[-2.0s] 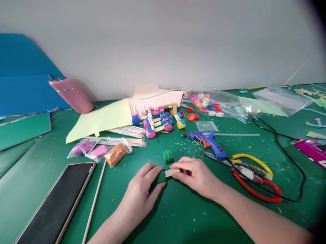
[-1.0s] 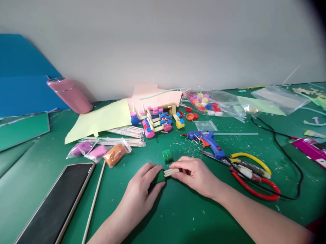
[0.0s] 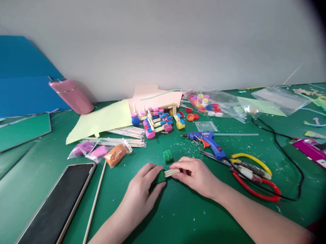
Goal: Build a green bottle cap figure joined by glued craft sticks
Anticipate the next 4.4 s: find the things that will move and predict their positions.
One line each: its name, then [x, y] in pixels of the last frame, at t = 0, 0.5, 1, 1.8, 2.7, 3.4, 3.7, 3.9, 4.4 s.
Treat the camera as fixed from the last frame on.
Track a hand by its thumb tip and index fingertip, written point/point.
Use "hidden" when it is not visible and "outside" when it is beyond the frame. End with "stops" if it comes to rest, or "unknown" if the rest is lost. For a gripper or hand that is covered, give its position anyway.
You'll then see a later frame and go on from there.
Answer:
right hand: [173, 174]/[168, 171] [173, 174]/[168, 171] [173, 175]/[169, 171] [173, 175]/[168, 172] [173, 180]/[168, 168] [172, 178]/[168, 177] [172, 179]/[168, 177] [171, 178]/[168, 179] [169, 181]/[170, 183]

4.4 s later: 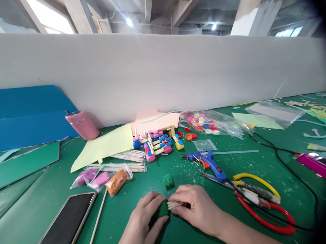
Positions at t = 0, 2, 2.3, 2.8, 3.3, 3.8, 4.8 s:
right hand: [171, 210]/[172, 213] [172, 209]/[171, 209] [172, 209]/[171, 209] [172, 209]/[172, 210] [171, 208]/[171, 209] [175, 194]/[170, 189] [176, 193]/[183, 206]

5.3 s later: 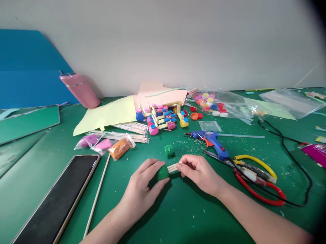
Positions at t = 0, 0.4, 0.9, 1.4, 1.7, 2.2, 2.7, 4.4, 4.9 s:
green bottle cap piece: [162, 173] [162, 172] [163, 174] [163, 175] [161, 173] [160, 170] [168, 187] [175, 199] [168, 182]
bundle of short wooden sticks: [174, 167] [174, 167] [175, 169] [176, 171] [174, 171] [174, 165] [186, 184] [194, 200] [182, 177]
left hand: [165, 177]/[167, 165] [165, 177]/[166, 165] [165, 178]/[166, 168] [165, 178]/[168, 168] [165, 178]/[168, 168] [164, 174]/[166, 165] [174, 196]/[176, 180] [179, 212]/[184, 192] [171, 187]/[174, 176]
right hand: [177, 165]/[183, 175] [176, 165]/[182, 175] [210, 139]/[207, 155] [197, 146]/[198, 136] [195, 148]/[190, 141] [200, 144]/[194, 135] [191, 153]/[183, 141] [194, 160]/[194, 164] unknown

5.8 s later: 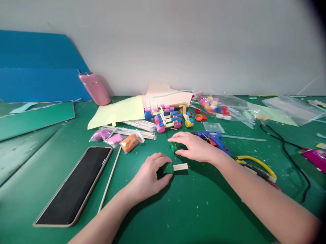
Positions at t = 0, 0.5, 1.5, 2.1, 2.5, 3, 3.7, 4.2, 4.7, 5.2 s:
green bottle cap piece: [168, 169] [166, 165] [164, 162] [163, 160] [165, 163] [165, 165] stops
bundle of short wooden sticks: [180, 167] [177, 159] [175, 156] [173, 152] [176, 158] [177, 162] [178, 164] stops
green bottle cap piece: [175, 146] [189, 157] [191, 153] [195, 150] [189, 154] [189, 160] [189, 162] stops
left hand: [170, 173]/[175, 165] [167, 169]/[170, 161] [167, 164]/[168, 158] [165, 162]/[166, 156] [167, 166]/[169, 159] [166, 169]/[171, 162] [166, 170]/[173, 163] [170, 169]/[173, 163] stops
right hand: [178, 151]/[168, 142] [183, 163]/[186, 154] [188, 160]/[188, 151] [201, 153]/[196, 142] [191, 161]/[186, 148] [194, 166]/[185, 157] [196, 168]/[184, 158] stops

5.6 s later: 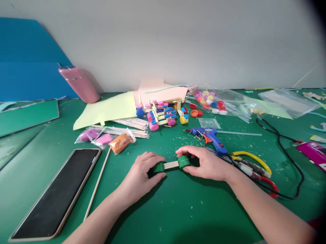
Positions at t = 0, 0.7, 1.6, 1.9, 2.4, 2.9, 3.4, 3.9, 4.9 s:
left hand: [164, 172]/[167, 163] [164, 171]/[166, 163] [164, 174]/[165, 155] [159, 174]/[164, 152] [159, 172]/[164, 152] [159, 169]/[165, 162] [159, 170]/[165, 163] [159, 170]/[166, 163] [162, 173]/[166, 158]
right hand: [187, 170]/[176, 155] [185, 171]/[174, 151] stops

